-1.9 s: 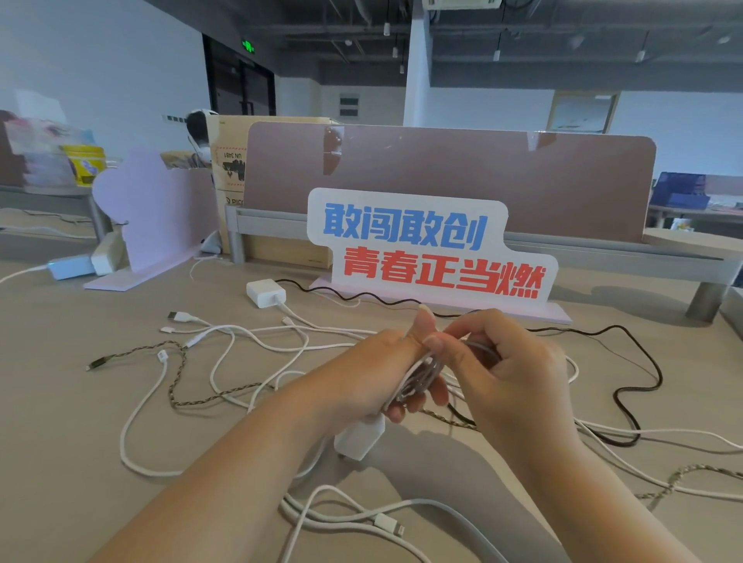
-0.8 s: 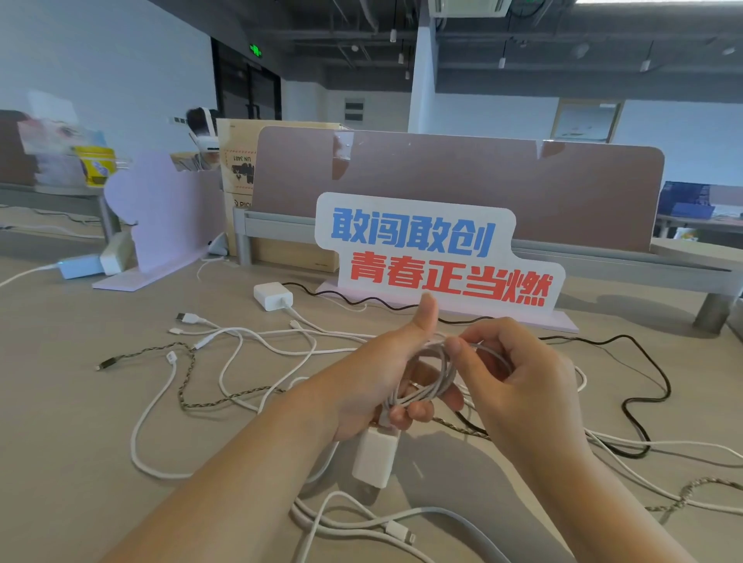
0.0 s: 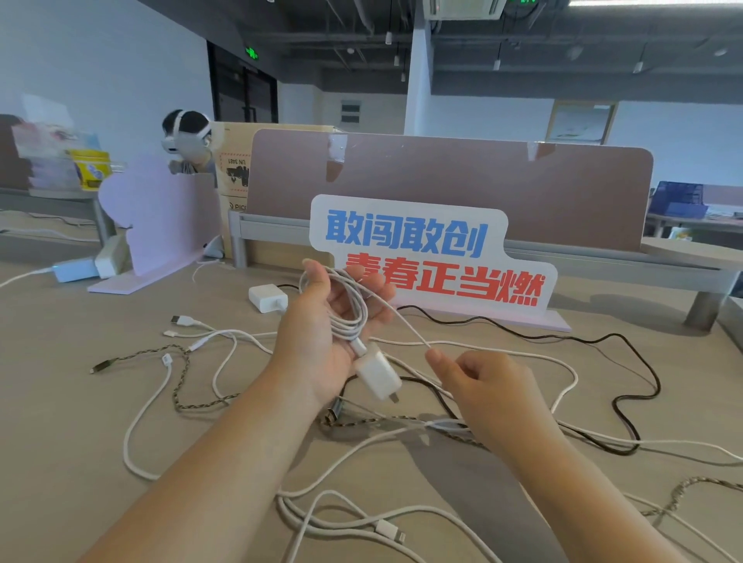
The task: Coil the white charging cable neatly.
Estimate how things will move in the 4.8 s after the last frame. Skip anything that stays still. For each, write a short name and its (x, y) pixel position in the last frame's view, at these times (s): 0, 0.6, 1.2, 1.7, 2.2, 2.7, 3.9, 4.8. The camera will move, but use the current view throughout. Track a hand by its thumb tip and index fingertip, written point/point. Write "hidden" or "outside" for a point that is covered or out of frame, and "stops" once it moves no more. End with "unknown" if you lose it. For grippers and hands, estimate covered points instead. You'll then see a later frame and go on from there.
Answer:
white charging cable with plug adapter: (351, 325) (378, 367) (382, 357) (387, 351) (383, 341) (367, 343) (369, 341) (356, 415)
left hand: (315, 255)/(367, 272) (393, 292)/(409, 335) (401, 284)/(416, 323) (384, 285)/(416, 317) (358, 267)/(393, 276) (350, 270)/(377, 295) (352, 266)/(393, 295) (399, 276)/(415, 327)
right hand: (428, 346)/(454, 392) (434, 339)/(449, 343) (454, 327)/(451, 343) (422, 358)/(430, 378) (467, 345)/(471, 380) (496, 333)/(508, 335) (413, 376)/(431, 387) (429, 340)/(440, 340)

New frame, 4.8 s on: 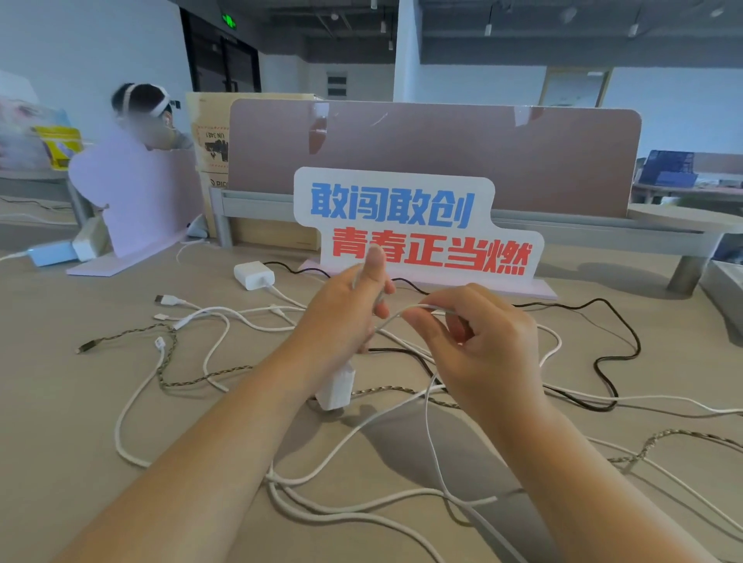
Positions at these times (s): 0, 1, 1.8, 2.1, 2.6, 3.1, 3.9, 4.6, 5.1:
white charging cable with plug adapter: (339, 381) (422, 361) (361, 299) (367, 295) (405, 350) (411, 347) (367, 307) (310, 292) (397, 348)
left hand: (378, 242)/(397, 295) (455, 313)/(461, 348) (355, 244)/(375, 289) (367, 250)/(368, 295) (415, 267)/(453, 338) (424, 303)/(439, 317) (367, 276)/(404, 294) (324, 263)/(337, 273) (425, 282)/(424, 340)
right hand: (410, 305)/(421, 305) (411, 285)/(431, 298) (377, 357)/(369, 365) (381, 347)/(383, 357) (414, 308)/(430, 303) (421, 286)/(424, 295) (389, 344)/(381, 361) (400, 350)/(412, 379) (430, 293)/(420, 299)

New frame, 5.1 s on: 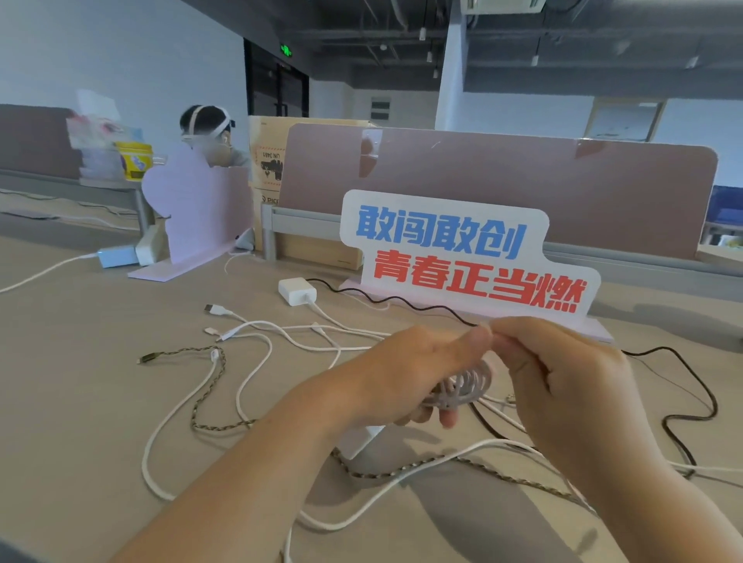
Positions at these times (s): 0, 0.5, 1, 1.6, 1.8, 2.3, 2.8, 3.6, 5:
white charging cable with plug adapter: (455, 389) (456, 373) (428, 342) (392, 325) (383, 322) (423, 336) (474, 401) (415, 335) (458, 384)
left hand: (492, 323)/(481, 382) (463, 327)/(493, 291) (411, 318)/(446, 306) (411, 290)/(418, 315) (398, 289)/(401, 311) (426, 301)/(419, 332) (494, 374)/(483, 394) (401, 316)/(436, 320) (463, 340)/(493, 334)
right hand: (497, 335)/(482, 339) (474, 347)/(455, 378) (448, 371)/(448, 401) (444, 371)/(457, 407) (443, 370)/(461, 403) (466, 360)/(477, 393) (488, 335)/(486, 355) (450, 383)/(442, 399) (490, 333)/(485, 347)

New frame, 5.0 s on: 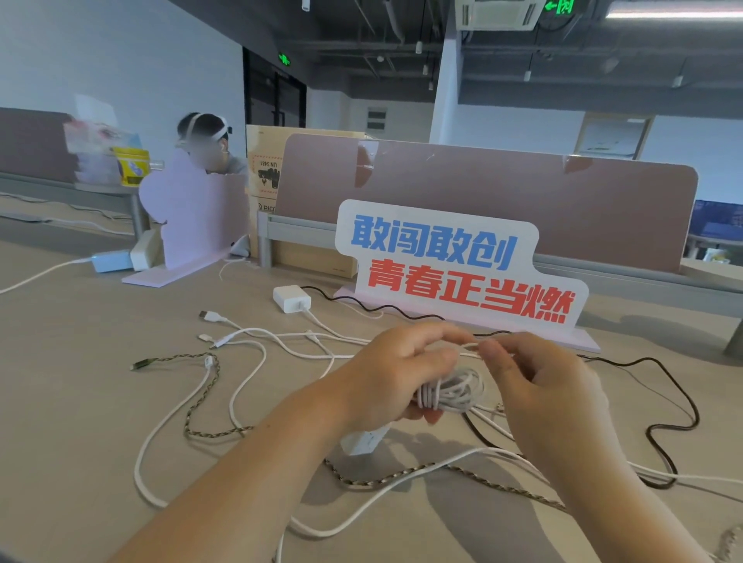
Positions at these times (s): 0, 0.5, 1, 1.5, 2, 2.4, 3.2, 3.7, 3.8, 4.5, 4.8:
white charging cable with plug adapter: (447, 391) (414, 332) (375, 326) (447, 398) (431, 354) (440, 354) (426, 336) (424, 327) (420, 337) (443, 357) (468, 350)
left hand: (453, 348)/(482, 342) (444, 324)/(423, 351) (389, 291)/(389, 312) (473, 356)/(446, 410) (457, 324)/(463, 351) (466, 328)/(462, 359) (432, 297)/(432, 356) (416, 290)/(438, 337) (417, 294)/(440, 326) (446, 323)/(470, 347) (468, 332)/(498, 351)
right hand: (479, 342)/(473, 355) (425, 395)/(426, 413) (430, 373)/(439, 403) (470, 353)/(466, 368) (447, 368)/(454, 407) (446, 359)/(463, 413) (437, 370)/(451, 413) (435, 357)/(441, 359) (441, 364)/(442, 342) (453, 353)/(457, 367) (467, 348)/(477, 364)

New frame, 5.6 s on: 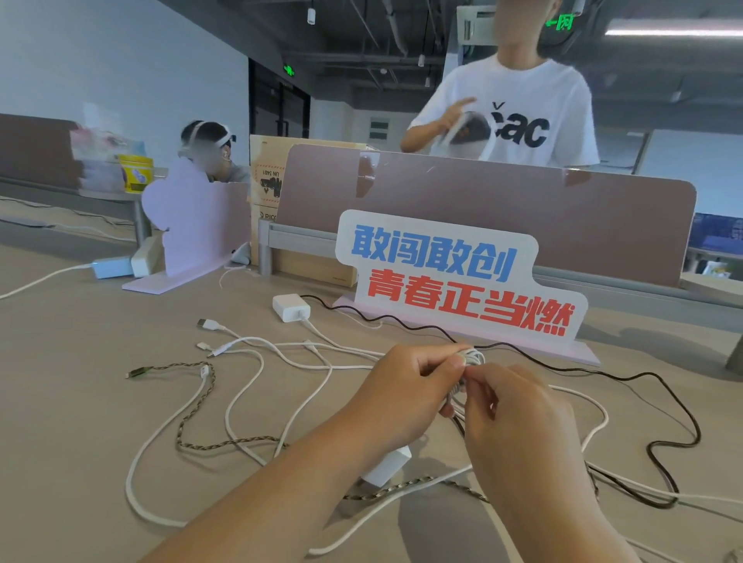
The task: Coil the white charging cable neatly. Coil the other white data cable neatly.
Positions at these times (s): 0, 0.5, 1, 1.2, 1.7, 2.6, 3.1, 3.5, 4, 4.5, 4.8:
white charging cable with plug adapter: (467, 366) (469, 412) (398, 340) (370, 336) (323, 343) (149, 292) (161, 291) (192, 301) stops
white USB data cable: (300, 364) (300, 364) (300, 364) (300, 364) (300, 364) (300, 364) (300, 364) (305, 374) (332, 290) (404, 376) (351, 343)
left hand: (458, 355)/(482, 362) (478, 368)/(502, 402) (419, 308)/(446, 307) (390, 299)/(412, 292) (345, 309)/(352, 288) (179, 299)/(180, 292) (186, 293)/(182, 277) (231, 336)/(229, 341) (189, 265)/(187, 254) (388, 339)/(400, 373) (251, 273)/(266, 275)
right hand: (469, 388)/(449, 391) (481, 358)/(506, 363) (378, 433)/(379, 418) (386, 420)/(391, 411) (402, 418)/(419, 428) (255, 311)/(262, 303) (258, 316)/(268, 311) (256, 351)/(265, 354) (377, 354)/(385, 379) (382, 380)/(390, 398) (397, 374)/(406, 398)

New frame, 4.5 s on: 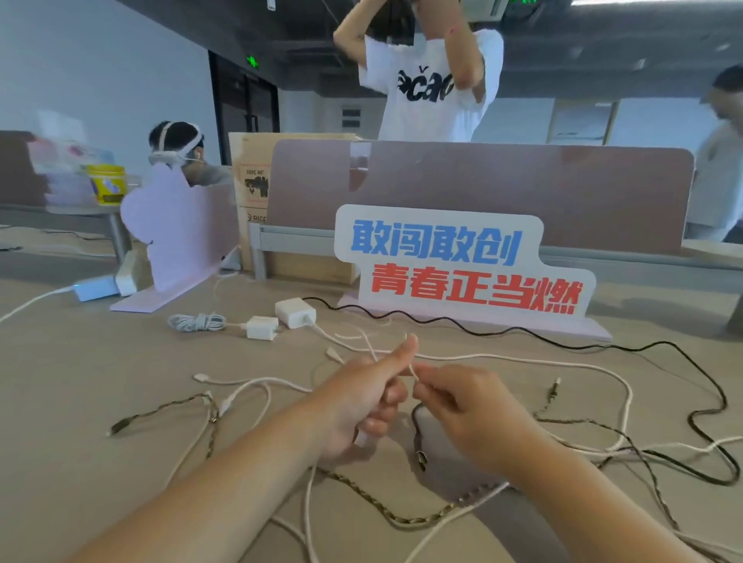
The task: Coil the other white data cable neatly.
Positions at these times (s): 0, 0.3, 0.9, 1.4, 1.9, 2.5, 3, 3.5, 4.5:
white USB data cable: (411, 367) (354, 340) (361, 311) (227, 266) (226, 276) (314, 329) (232, 299) (128, 355) (123, 347)
left hand: (418, 341)/(432, 375) (258, 284)/(275, 285) (236, 274)/(268, 275) (288, 279)/(321, 297) (330, 294)/(356, 318) (380, 327)/(401, 351) (332, 291)/(353, 311) (249, 297)/(275, 301) (265, 293)/(294, 297)
right hand: (414, 385)/(425, 402) (429, 376)/(440, 400) (450, 372)/(458, 399) (429, 378)/(439, 406) (425, 376)/(445, 402) (412, 381)/(435, 409) (451, 358)/(461, 391) (449, 380)/(467, 412) (582, 342)/(569, 388)

